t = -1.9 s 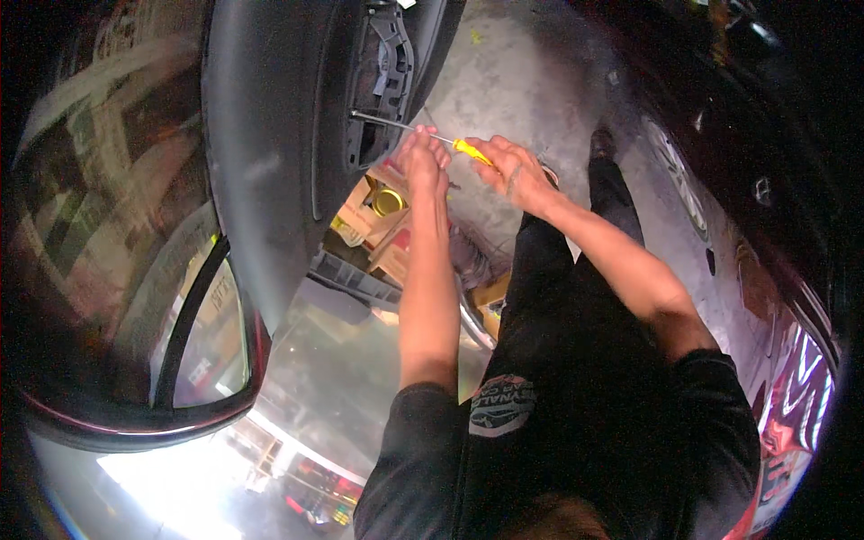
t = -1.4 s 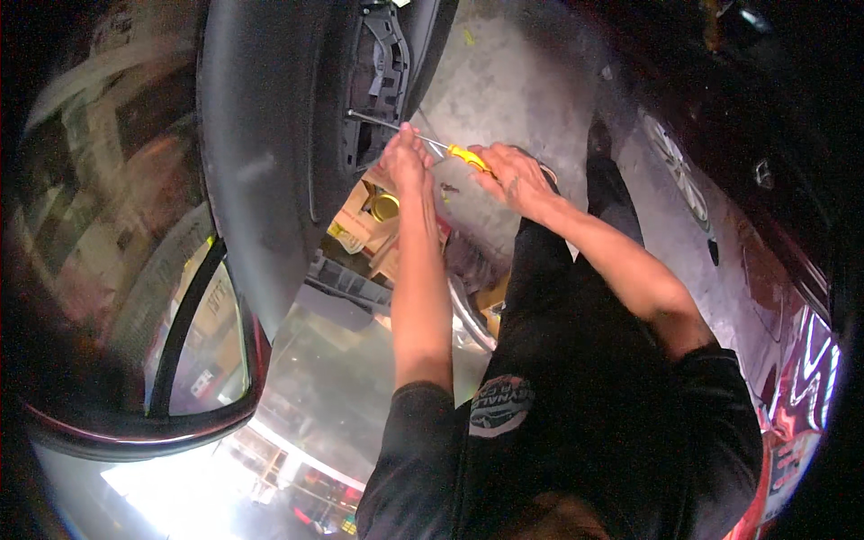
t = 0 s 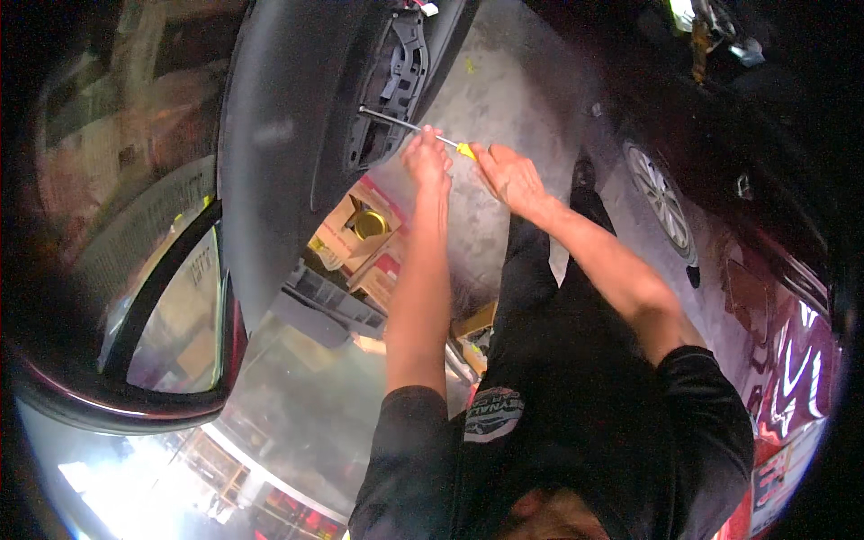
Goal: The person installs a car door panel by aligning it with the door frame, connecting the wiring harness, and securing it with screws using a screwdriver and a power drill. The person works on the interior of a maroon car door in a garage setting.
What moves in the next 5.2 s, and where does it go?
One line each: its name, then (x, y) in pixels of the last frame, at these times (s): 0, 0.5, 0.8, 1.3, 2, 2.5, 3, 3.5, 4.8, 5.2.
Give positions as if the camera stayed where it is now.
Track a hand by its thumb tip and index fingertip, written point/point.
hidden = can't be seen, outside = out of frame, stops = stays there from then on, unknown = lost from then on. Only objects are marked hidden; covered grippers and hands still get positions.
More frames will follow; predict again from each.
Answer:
yellow-handled screwdriver: (445, 140) (445, 144) (443, 141) (442, 141) (443, 137) (475, 129) (592, 235) (570, 342) (555, 359) (523, 410)
left hand: (425, 127)/(437, 134) (423, 126)/(435, 133) (419, 123)/(433, 131) (419, 126)/(432, 132) (434, 140)/(443, 141) (476, 291)/(477, 286) (587, 360)/(589, 357) (569, 383)/(573, 381) (532, 391)/(534, 388) (501, 412)/(497, 408)
right hand: (473, 162)/(473, 152) (467, 163)/(468, 162) (470, 158)/(472, 147) (468, 163)/(471, 145) (468, 148)/(474, 153) (501, 151)/(511, 160) (606, 234)/(617, 233) (581, 347)/(584, 340) (559, 370)/(564, 364) (530, 420)/(527, 410)

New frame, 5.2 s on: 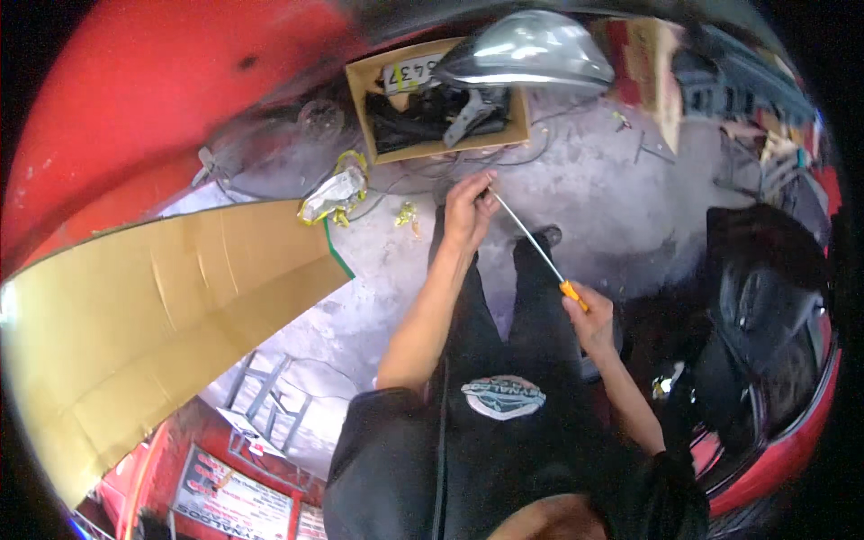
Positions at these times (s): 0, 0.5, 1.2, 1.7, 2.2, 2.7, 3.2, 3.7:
yellow-handled screwdriver: (549, 265) (672, 328) (716, 341) (766, 299) (778, 295) stops
left hand: (482, 180)/(490, 171) (679, 236)/(680, 241) (755, 260)/(751, 263) (789, 238)/(787, 247) (797, 234)/(795, 240) stops
right hand: (568, 299)/(570, 285) (669, 362)/(674, 347) (702, 367)/(705, 355) (755, 314)/(753, 307) (768, 307)/(767, 302) (768, 305)/(766, 302) (766, 302)/(767, 301) (766, 298)/(769, 298)

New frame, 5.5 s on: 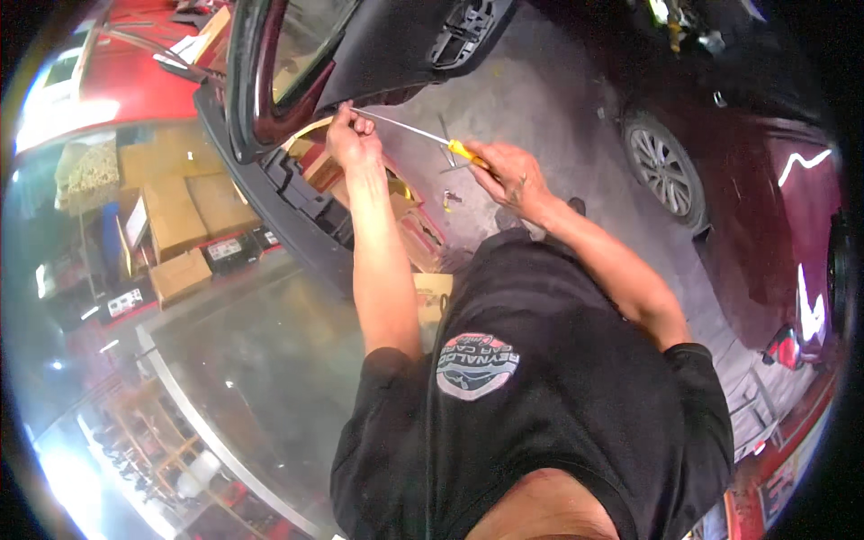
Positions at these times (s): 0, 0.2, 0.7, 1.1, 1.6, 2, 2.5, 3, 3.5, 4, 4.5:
left hand: (337, 105)/(347, 102) (350, 106)/(364, 106) (365, 98)/(381, 102) (365, 101)/(384, 105) (367, 107)/(385, 109) (367, 109)/(384, 109) (359, 110)/(372, 114) (309, 136)/(296, 131) (308, 129)/(300, 123) (313, 133)/(301, 127) (324, 118)/(295, 129)
right hand: (477, 160)/(470, 141) (479, 147)/(470, 158) (495, 136)/(482, 159) (486, 142)/(484, 144) (481, 144)/(471, 156) (475, 144)/(466, 135) (467, 136)/(459, 142) (465, 137)/(462, 142) (465, 139)/(458, 131) (462, 143)/(441, 122) (462, 142)/(440, 126)

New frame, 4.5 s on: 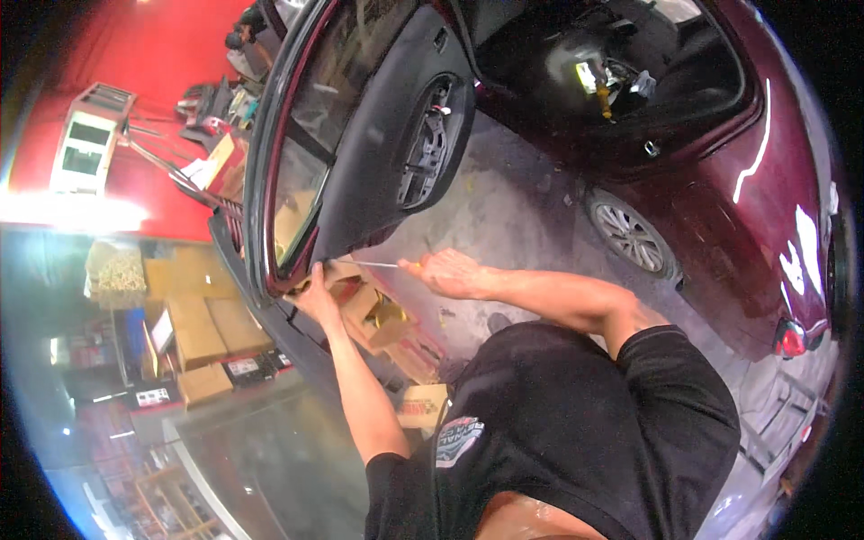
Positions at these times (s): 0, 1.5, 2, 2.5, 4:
yellow-handled screwdriver: (391, 265) (516, 218) (504, 185) (506, 134) (529, 116)
small dark screw: hidden (465, 260) (512, 211) hidden (467, 94)
left hand: (319, 261)/(297, 268) (435, 253)/(451, 239) (500, 198)/(506, 186) (511, 153)/(518, 153) (464, 93)/(468, 93)
right hand: (425, 274)/(407, 262) (523, 255)/(530, 253) (525, 211)/(523, 202) (522, 154)/(528, 155) (553, 120)/(549, 124)

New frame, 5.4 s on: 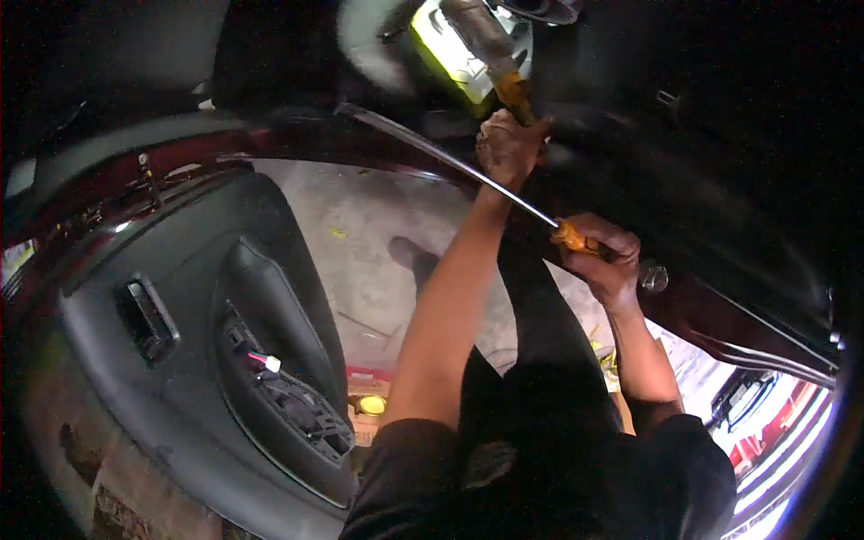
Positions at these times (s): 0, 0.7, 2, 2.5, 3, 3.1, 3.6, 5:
yellow-handled screwdriver: (520, 204) (353, 229) (218, 311) (194, 324) (202, 314) (201, 320) (208, 294) (230, 293)
caged work light with yellow handle: (494, 57) (311, 356) (300, 358) (300, 360) (302, 365) (301, 367) (297, 363) (125, 344)
small dark screw: (344, 108) (151, 275) (151, 345) (154, 357) (150, 364) (149, 366) (146, 357) hidden
left hand: (541, 121)/(518, 129) (411, 321)/(395, 324) (399, 323)/(384, 325) (401, 329)/(394, 327) (399, 329)/(393, 330) (398, 328)/(392, 331) (397, 325)/(388, 328) (242, 303)/(221, 276)
right hand: (567, 265)/(570, 230) (449, 247)/(431, 214) (281, 302)/(250, 290) (238, 299)/(236, 283) (239, 311)/(244, 286) (252, 325)/(258, 297) (255, 291)/(257, 273) (225, 303)/(217, 276)

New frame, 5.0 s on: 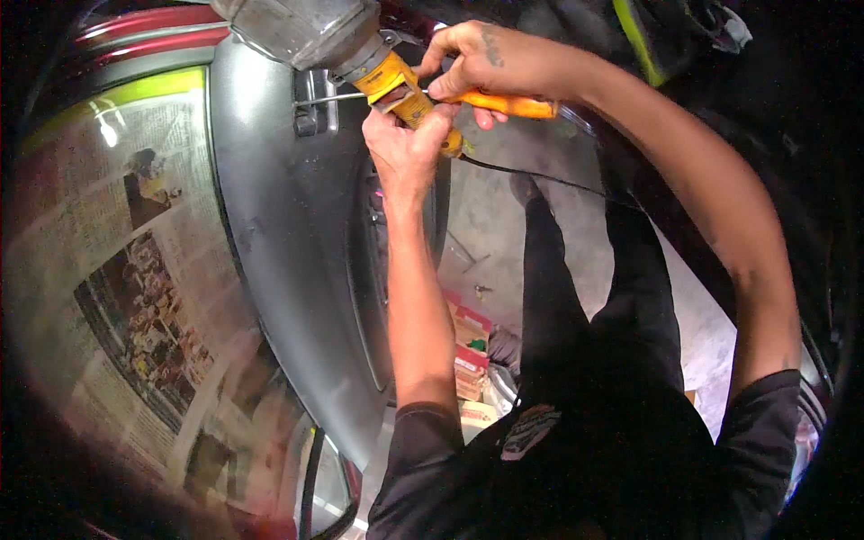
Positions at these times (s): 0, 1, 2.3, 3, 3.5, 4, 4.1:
yellow-handled screwdriver: (439, 93) (438, 91) (441, 83) (421, 79) (416, 81) (409, 84) (408, 91)
caged work light with yellow handle: (348, 49) (340, 40) (327, 52) (369, 237) (377, 247) (427, 266) (433, 266)
left hand: (446, 106)/(430, 81) (448, 111)/(432, 94) (432, 111)/(404, 85) (470, 251)/(452, 246) (477, 270)/(460, 263) (506, 290)/(488, 284) (509, 296)/(494, 290)
right hand: (436, 94)/(428, 78) (492, 119)/(481, 96) (475, 103)/(480, 90) (461, 93)/(460, 78) (462, 96)/(466, 86) (461, 101)/(441, 80) (448, 94)/(419, 79)

